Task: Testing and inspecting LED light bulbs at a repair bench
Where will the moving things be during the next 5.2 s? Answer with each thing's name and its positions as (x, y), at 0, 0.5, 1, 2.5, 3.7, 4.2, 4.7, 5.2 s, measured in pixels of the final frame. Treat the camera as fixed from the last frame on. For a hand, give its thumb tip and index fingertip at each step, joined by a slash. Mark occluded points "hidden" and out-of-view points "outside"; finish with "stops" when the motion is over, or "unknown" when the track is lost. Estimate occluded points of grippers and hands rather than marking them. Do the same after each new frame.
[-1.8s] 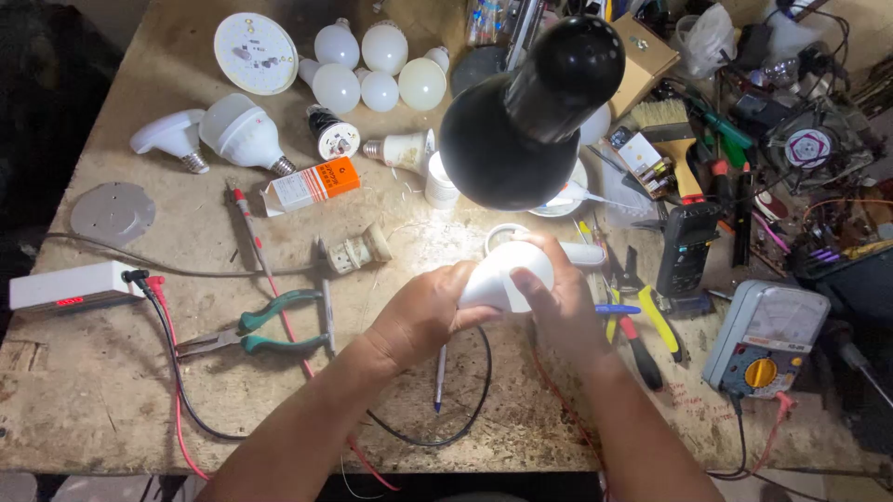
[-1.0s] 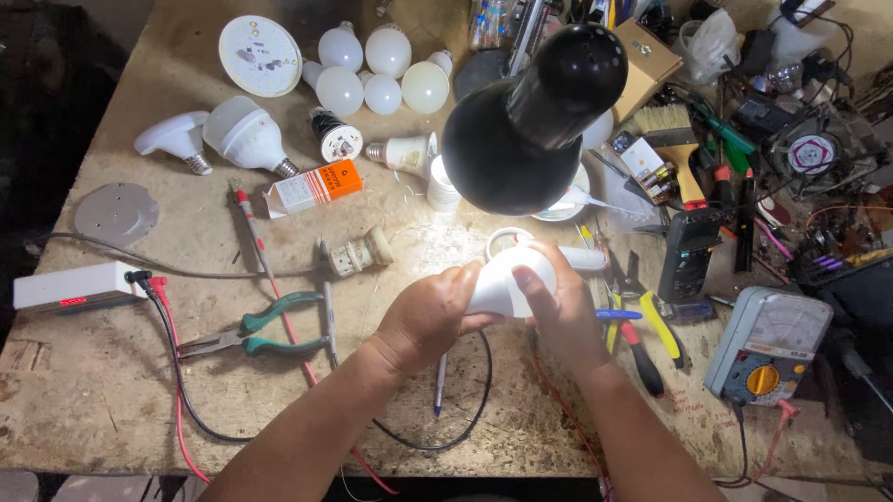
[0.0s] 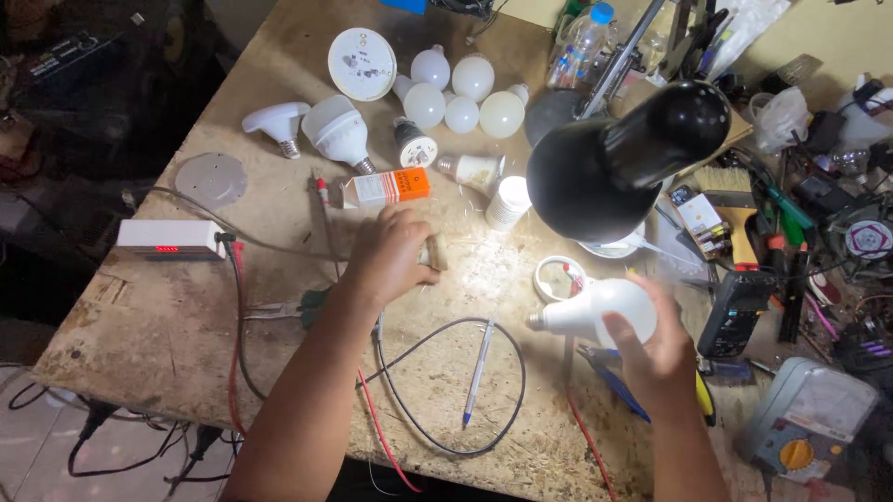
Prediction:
white LED bulb body: (569, 317) (533, 284) (531, 287) (512, 308) (518, 297) (525, 284) (515, 288) (519, 289)
white bulb diffuser dome: (624, 312) (585, 293) (577, 298) (555, 316) (560, 307) (575, 288) (560, 299) (560, 303)
beige corded lamp socket: (426, 252) (488, 280) (480, 273) (463, 295) (483, 285) stops
left hand: (438, 284)/(430, 239) (489, 299)/(505, 262) (475, 304)/(492, 246) (442, 263)/(444, 245) (480, 272)/(480, 276) (471, 276)/(483, 274) (470, 266)/(476, 273) (475, 265)/(476, 272)
right hand: (613, 316)/(630, 280) (572, 309)/(607, 256) (561, 346)/(594, 272) (543, 353)/(572, 308) (546, 347)/(578, 282) (574, 326)/(589, 258) (575, 319)/(567, 283) (549, 346)/(580, 267)

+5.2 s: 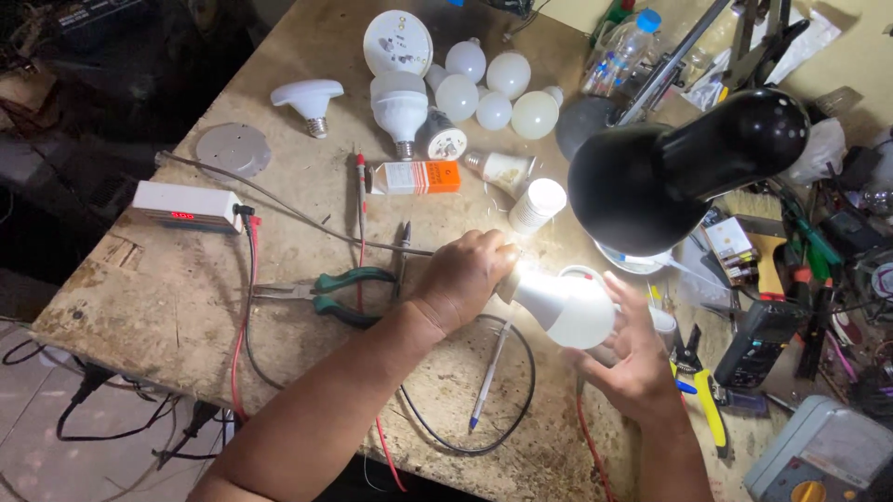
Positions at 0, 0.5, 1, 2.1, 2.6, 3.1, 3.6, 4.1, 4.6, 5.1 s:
white LED bulb body: (540, 294) (534, 290) (531, 294) (525, 286) (536, 293) (536, 293) (542, 298) (550, 309) (552, 316) (546, 316)
white bulb diffuser dome: (583, 312) (585, 310) (572, 310) (573, 303) (587, 314) (590, 312) (588, 316) (595, 316) (600, 322) (596, 341)
beige corded lamp socket: (505, 280) (504, 279) (504, 280) (491, 272) (504, 279) (506, 279) (511, 285) (517, 302) stops
left hand: (495, 266)/(497, 272) (490, 260)/(498, 269) (497, 255)/(499, 264) (483, 275)/(499, 264) (499, 261)/(506, 263) (501, 259)/(504, 265) (500, 261)/(503, 270) (530, 328)/(531, 277) (538, 336)/(545, 288) (516, 312)/(525, 291)
right hand: (568, 356)/(606, 277) (572, 344)/(589, 300) (613, 337)/(594, 317) (601, 343)/(632, 289) (551, 354)/(597, 286) (547, 353)/(595, 278) (535, 339)/(600, 262) (571, 347)/(615, 294) (550, 329)/(591, 283) (553, 364)/(581, 297)

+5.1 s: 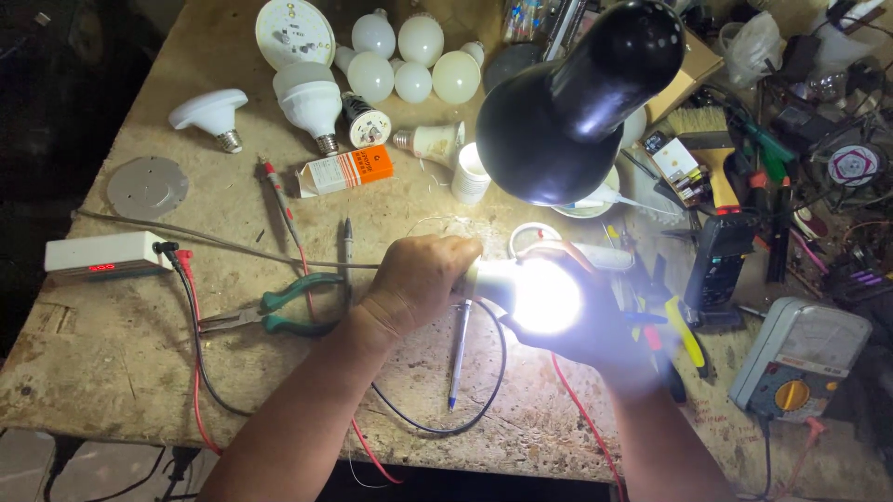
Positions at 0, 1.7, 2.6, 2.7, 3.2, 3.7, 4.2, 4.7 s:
white LED bulb body: (497, 282) (488, 265) (484, 269) (485, 270) (478, 262) (485, 263) (480, 265) (492, 257)
white bulb diffuser dome: (547, 296) (525, 259) (522, 266) (521, 265) (529, 260) (535, 267) (529, 268) (543, 262)
beige corded lamp socket: (466, 278) (454, 262) (451, 264) (450, 264) (448, 265) (442, 261) (446, 262) (455, 248)
left hand: (469, 283)/(472, 261) (481, 291)/(468, 235) (481, 294)/(477, 259) (481, 294)/(480, 256) (483, 320)/(479, 231) (434, 217)/(423, 221) (451, 283)/(455, 244) (447, 267)/(458, 230)
right hand: (510, 327)/(524, 255) (591, 489)/(572, 451) (518, 303)/(534, 234) (515, 304)/(533, 236) (513, 311)/(535, 236) (524, 319)/(554, 247) (514, 313)/(543, 225) (541, 302)/(568, 226)

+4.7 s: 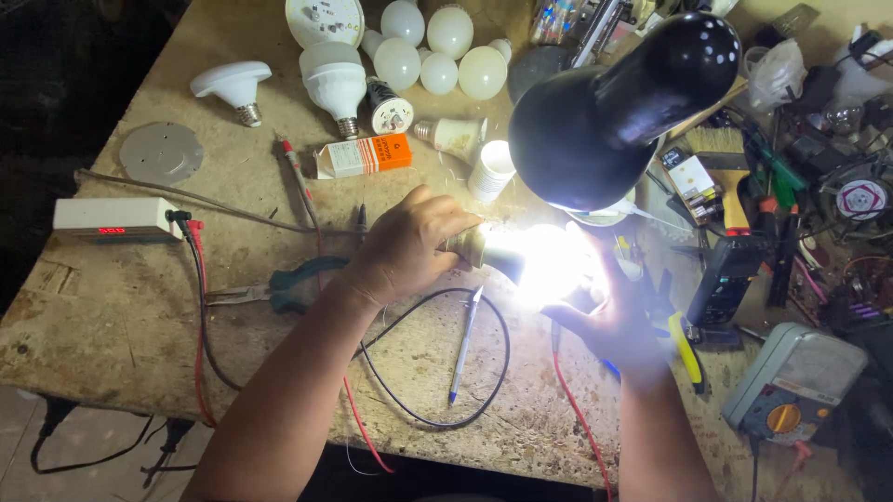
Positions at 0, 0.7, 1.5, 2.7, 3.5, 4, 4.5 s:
white LED bulb body: (505, 257) (510, 261) (493, 254) (466, 240) stops
white bulb diffuser dome: (555, 266) (558, 270) (539, 268) (509, 252) stops
beige corded lamp socket: (469, 244) (474, 253) (461, 242) (432, 230) (432, 230) (432, 230) (441, 236)
left hand: (459, 263)/(474, 227) (465, 269)/(482, 239) (447, 249)/(465, 228) (435, 258)/(445, 185) (436, 257)/(442, 196) (437, 257)/(442, 196) (455, 269)/(465, 204)
right hand: (550, 306)/(584, 233) (537, 308)/(559, 248) (598, 271)/(588, 234) (605, 249)/(601, 243) (601, 254)/(599, 243) (598, 254)/(596, 244) (592, 255)/(589, 247)

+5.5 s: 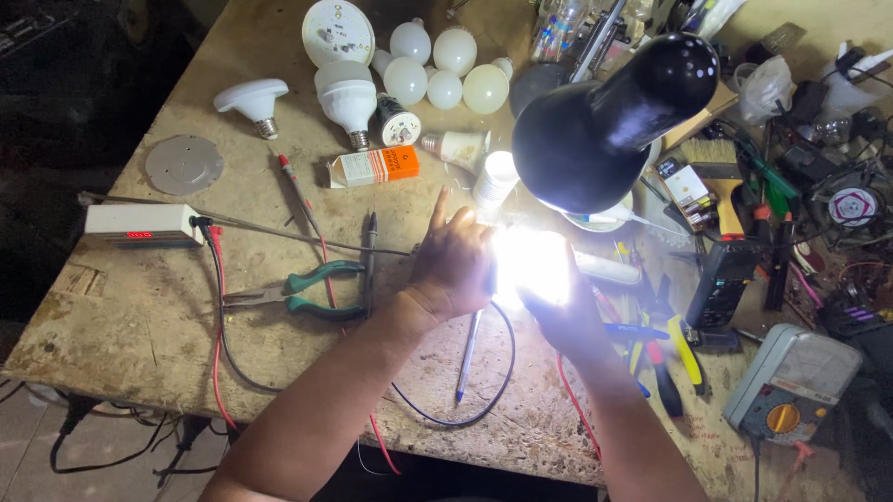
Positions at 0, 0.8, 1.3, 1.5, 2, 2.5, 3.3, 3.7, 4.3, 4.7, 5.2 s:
white LED bulb body: (493, 262) (487, 262) (487, 259) (485, 259) (484, 259) (485, 257) (485, 247) (480, 245) (479, 247) (478, 248) (466, 239)
white bulb diffuser dome: (539, 266) (563, 263) (585, 263) (590, 263) (608, 275) (611, 274) (594, 263) (587, 257) stops
left hand: (485, 257)/(491, 246) (474, 257)/(484, 225) (470, 273)/(475, 235) (467, 266)/(473, 232) (467, 271)/(476, 230) (466, 271)/(476, 224) (478, 275)/(481, 220) (459, 277)/(457, 203) (451, 276)/(453, 226) (444, 274)/(447, 232) (419, 242)/(447, 217)
right hand: (506, 290)/(557, 225) (581, 283)/(606, 226) (612, 272)/(589, 238) (630, 269)/(582, 235) (658, 276)/(594, 244) (661, 279)/(597, 244) (645, 264)/(577, 247) (618, 244)/(569, 240) (615, 248)/(568, 239) (614, 251)/(568, 245) (616, 256)/(577, 248)

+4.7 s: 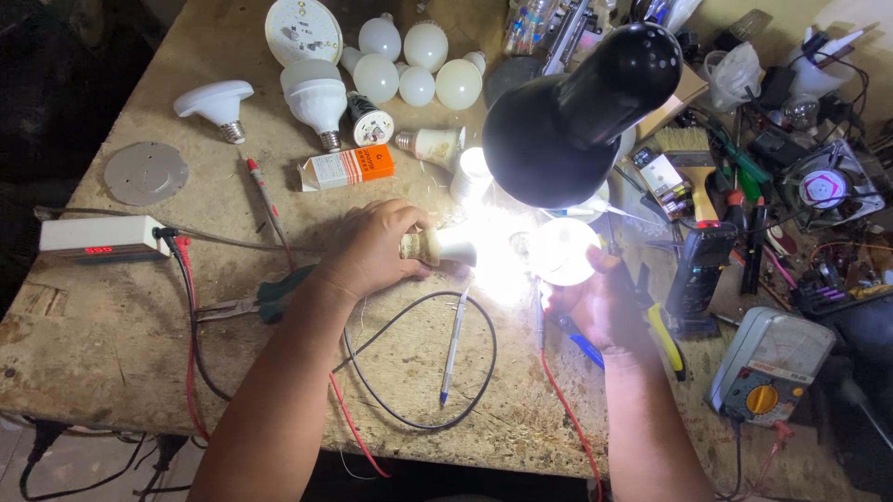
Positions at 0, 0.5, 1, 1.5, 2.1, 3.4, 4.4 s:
white bulb diffuser dome: (564, 251) (566, 251) (566, 251) (566, 252) (588, 269) (549, 268) (579, 252)
left hand: (425, 275)/(425, 231) (398, 243)/(424, 216) (390, 243)/(422, 214) (388, 244)/(423, 215) (397, 247)/(419, 218) (399, 252)/(418, 224) (189, 461)/(177, 451)
right hand: (592, 244)/(547, 239) (594, 249)/(556, 242) (597, 248)/(559, 240) (593, 253)/(562, 232) (637, 279)/(560, 242) (559, 287)/(551, 232) (594, 265)/(575, 218)

